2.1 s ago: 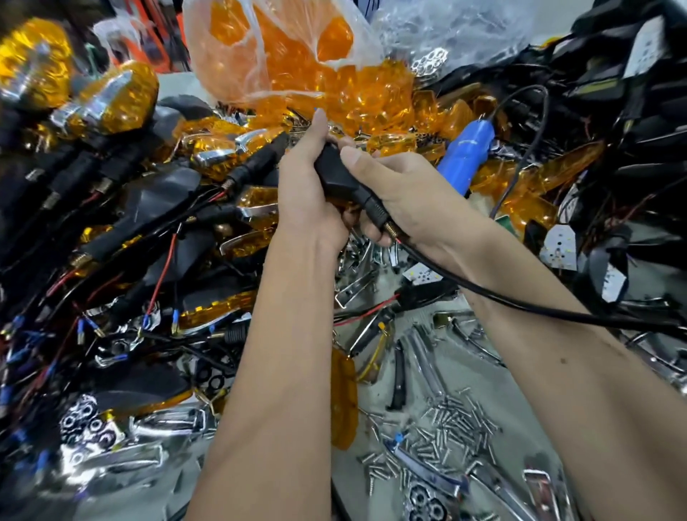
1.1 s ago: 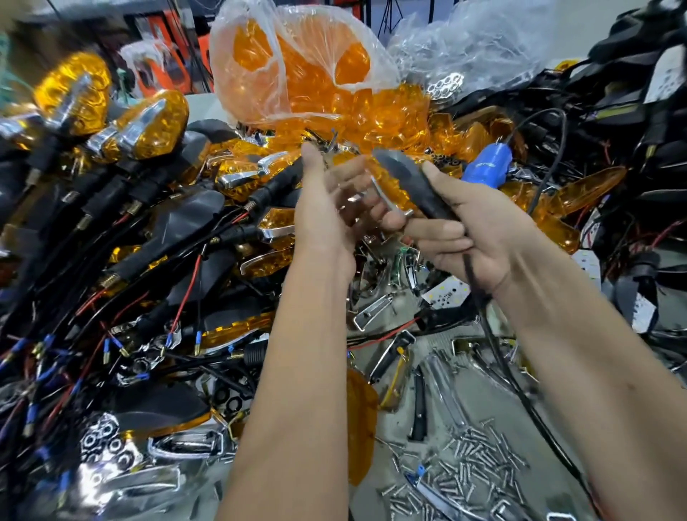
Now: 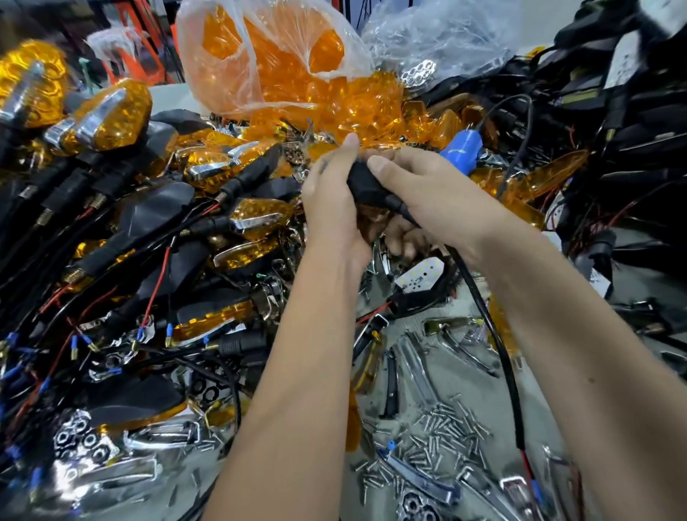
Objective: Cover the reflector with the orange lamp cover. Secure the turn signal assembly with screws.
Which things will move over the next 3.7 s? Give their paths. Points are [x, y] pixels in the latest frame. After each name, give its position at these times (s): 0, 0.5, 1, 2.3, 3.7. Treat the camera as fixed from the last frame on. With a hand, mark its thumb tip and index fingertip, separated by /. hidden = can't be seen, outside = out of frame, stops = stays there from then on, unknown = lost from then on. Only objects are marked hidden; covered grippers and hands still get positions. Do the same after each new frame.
black turn signal with orange cover and cable: [370, 185] [320, 208] [333, 217] [344, 214] [337, 203]
left hand: [360, 139]/[374, 164] [277, 142]/[311, 177] [309, 150]/[329, 182] [319, 140]/[356, 190] [346, 170]/[338, 149]
right hand: [369, 159]/[370, 184] [421, 329]/[414, 325] [408, 310]/[419, 304] [366, 187]/[353, 194] [336, 192]/[333, 215]

